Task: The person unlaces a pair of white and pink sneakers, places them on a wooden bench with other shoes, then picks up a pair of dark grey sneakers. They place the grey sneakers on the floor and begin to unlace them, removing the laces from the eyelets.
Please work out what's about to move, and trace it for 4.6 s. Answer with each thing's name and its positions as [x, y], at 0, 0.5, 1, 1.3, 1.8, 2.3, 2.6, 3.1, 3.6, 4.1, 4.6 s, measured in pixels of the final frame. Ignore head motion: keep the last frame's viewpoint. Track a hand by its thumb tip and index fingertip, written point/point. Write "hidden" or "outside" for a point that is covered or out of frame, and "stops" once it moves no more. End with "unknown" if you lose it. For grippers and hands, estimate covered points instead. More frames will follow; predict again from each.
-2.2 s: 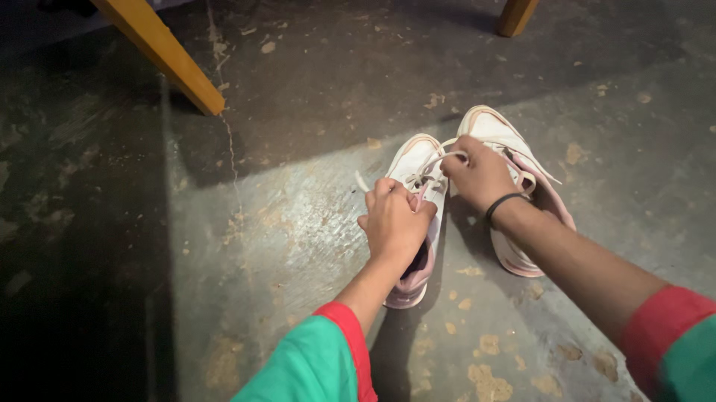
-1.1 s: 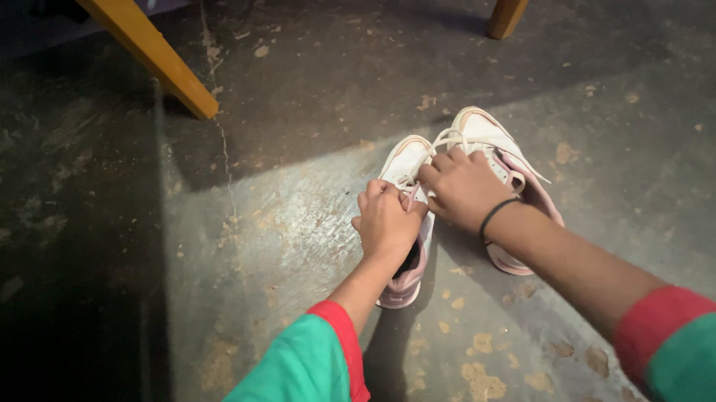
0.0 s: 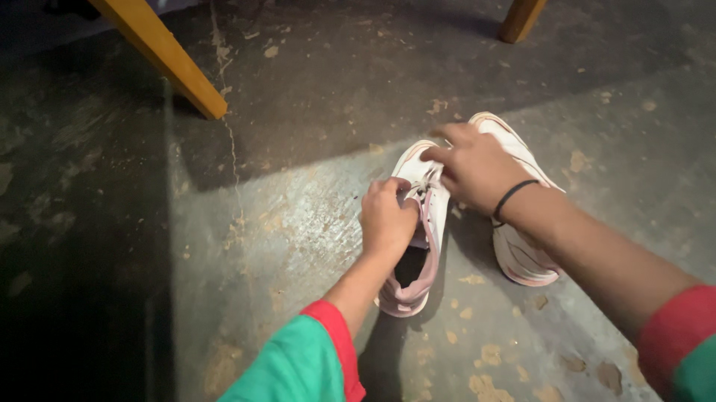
white shoelace: [430, 176] [426, 195] [414, 197] [415, 196] [421, 178] [414, 188] [428, 176] [416, 199] [427, 165] [417, 207] [409, 178]
left hand: [410, 200]/[406, 187] [403, 193]/[402, 193] [425, 215]/[400, 196] [432, 221]/[403, 194] [429, 219]/[404, 193] [419, 222]/[402, 199] [411, 224]/[400, 196] [413, 217]/[401, 198] [406, 231]/[398, 193] [415, 220]/[398, 191] [406, 226]/[393, 186]
right hand: [441, 176]/[424, 159] [438, 205]/[471, 204] [422, 195]/[410, 189] [426, 204]/[418, 184] [417, 173]/[412, 161] [407, 178]/[402, 167] [422, 137]/[418, 132] [409, 187]/[406, 181] [430, 92]/[420, 92] [406, 195]/[395, 183] [403, 138]/[399, 135]

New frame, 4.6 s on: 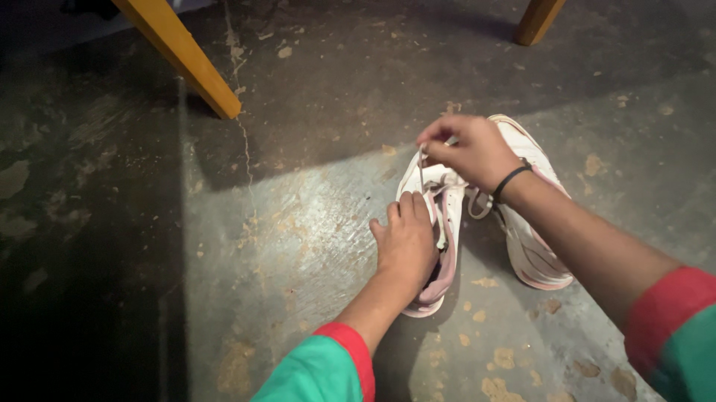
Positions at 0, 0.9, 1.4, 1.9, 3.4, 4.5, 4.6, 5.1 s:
white shoelace: [431, 185] [401, 178] [414, 184] [386, 181] [404, 188] stops
left hand: [426, 232]/[414, 193] [428, 221]/[419, 190] [425, 218]/[426, 202] [413, 195]/[375, 170] [453, 217]/[442, 214] stops
right hand: [428, 146]/[424, 143] [445, 162]/[419, 138] [455, 170]/[461, 178] [413, 158]/[390, 159] [460, 203]/[461, 194] [456, 194]/[468, 193] [456, 197]/[466, 199] [463, 187]/[462, 176]

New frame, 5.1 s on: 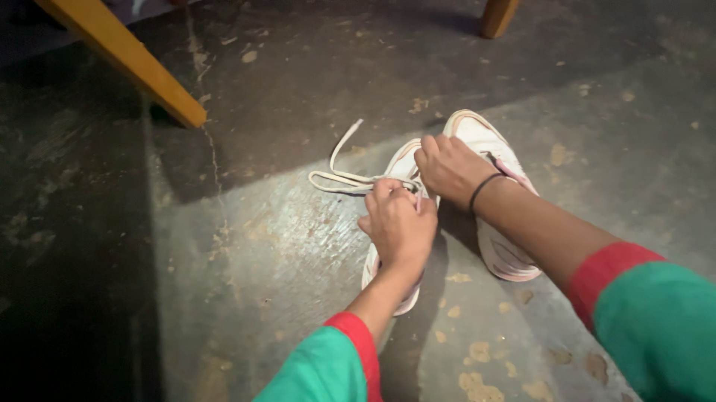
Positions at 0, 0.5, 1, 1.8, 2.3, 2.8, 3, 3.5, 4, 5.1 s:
white and pink sneaker: [401, 227] [408, 223] [407, 223] [409, 220] [406, 218] [407, 218] [407, 215] [403, 214] [414, 220] [424, 224]
white shoelace: [369, 181] [372, 180] [369, 176] [387, 173] [404, 173] [411, 177] [420, 178] [431, 171] [429, 173] [461, 205]
left hand: [427, 204]/[418, 207] [428, 200]/[418, 205] [423, 200]/[414, 206] [422, 195]/[410, 200] [419, 191]/[408, 196] [420, 192]/[410, 198] [424, 190]/[410, 193] [414, 187]/[404, 190] [397, 172]/[391, 177] [397, 169]/[395, 164]
right hand: [434, 173]/[431, 162] [432, 176]/[447, 181] [446, 164]/[446, 151] [427, 180]/[430, 173] [455, 135]/[446, 143] [457, 179]/[466, 198] [461, 204]/[451, 213] [509, 179]/[495, 198] [509, 162]/[505, 156] [490, 181]/[508, 218]

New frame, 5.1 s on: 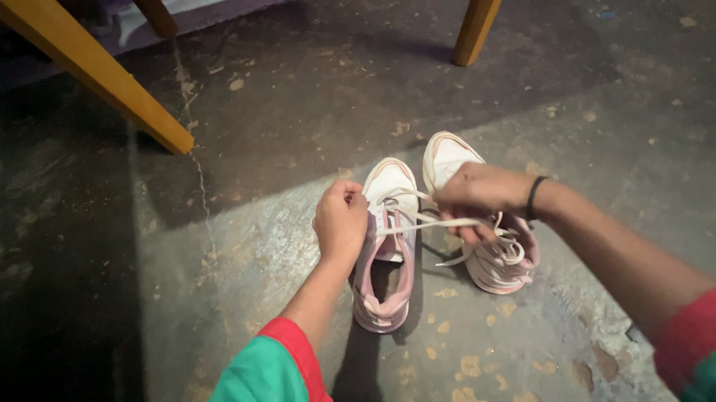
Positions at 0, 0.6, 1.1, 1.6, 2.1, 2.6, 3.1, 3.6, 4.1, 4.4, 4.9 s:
white and pink sneaker: [388, 243] [386, 244] [386, 239] [384, 235] [382, 240] [386, 246] [384, 251] [386, 253] [384, 253] [380, 255] [381, 257]
white shoelace: [416, 222] [413, 253] [410, 205] [399, 149] [404, 202] [381, 190] [432, 257] [380, 194] [404, 177] [417, 155] [413, 168]
left hand: [359, 194]/[357, 189] [387, 214]/[373, 203] [387, 210]/[373, 196] [383, 204]/[371, 193] [359, 175]/[354, 175] [369, 160]/[368, 156] [392, 172]/[391, 178] [359, 182]/[362, 171] [373, 212]/[369, 194] [416, 224]/[421, 201] [381, 144]/[386, 150]
right hand: [439, 198]/[457, 231] [391, 205]/[382, 198] [375, 168]/[375, 167] [428, 60]/[419, 67] [406, 142]/[395, 148] [382, 217]/[378, 197] [384, 204]/[386, 198] [385, 210]/[387, 201] [392, 178]/[384, 174] [425, 106]/[420, 114] [417, 166]/[398, 163]

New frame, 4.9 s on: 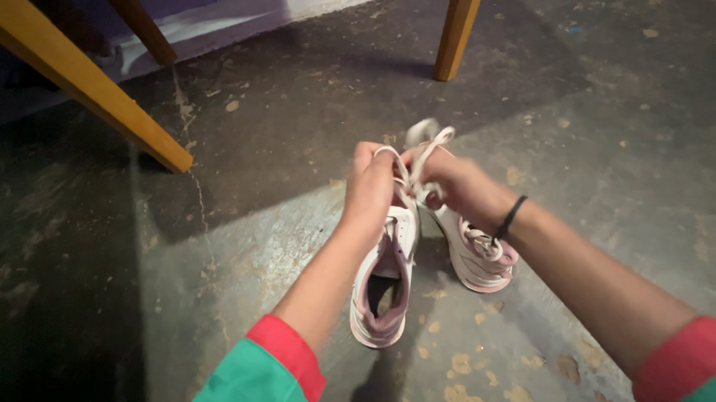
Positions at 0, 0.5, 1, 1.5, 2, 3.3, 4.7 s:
white and pink sneaker: [386, 257] [389, 256] [389, 250] [393, 251] [398, 251] [396, 252] [405, 190]
white and pink sneaker: [470, 223] [470, 223] [470, 223] [470, 223] [470, 223] [469, 212] [477, 187]
white shoelace: [417, 171] [433, 165] [406, 216] [391, 241] [395, 256] hidden hidden
left hand: [387, 149]/[392, 154] [391, 200]/[377, 184] [376, 243]/[377, 215] [370, 235]/[384, 202] [384, 245]/[400, 232] [392, 249]/[365, 212] [382, 181]/[384, 201]
right hand: [420, 168]/[402, 166] [425, 155]/[412, 162] [401, 206]/[390, 211] [381, 243]/[378, 230] [426, 277]/[434, 262] [451, 219]/[452, 198] [515, 202]/[493, 178]

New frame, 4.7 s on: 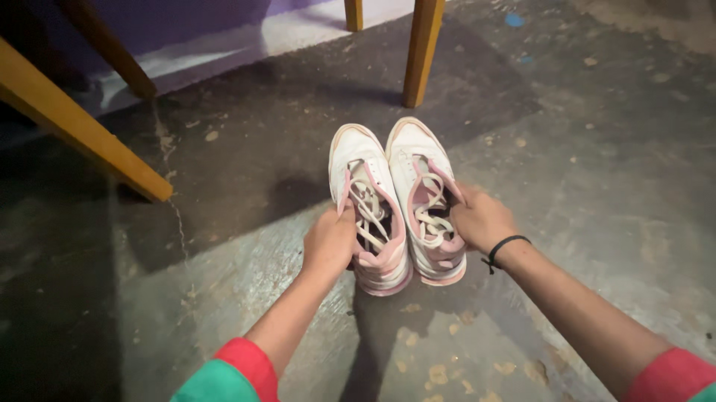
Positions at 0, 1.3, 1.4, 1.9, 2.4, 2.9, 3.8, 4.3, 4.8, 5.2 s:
white and pink sneaker: [368, 208] hidden hidden hidden hidden hidden outside outside outside outside
white and pink sneaker: [426, 200] hidden hidden hidden hidden hidden outside outside outside outside

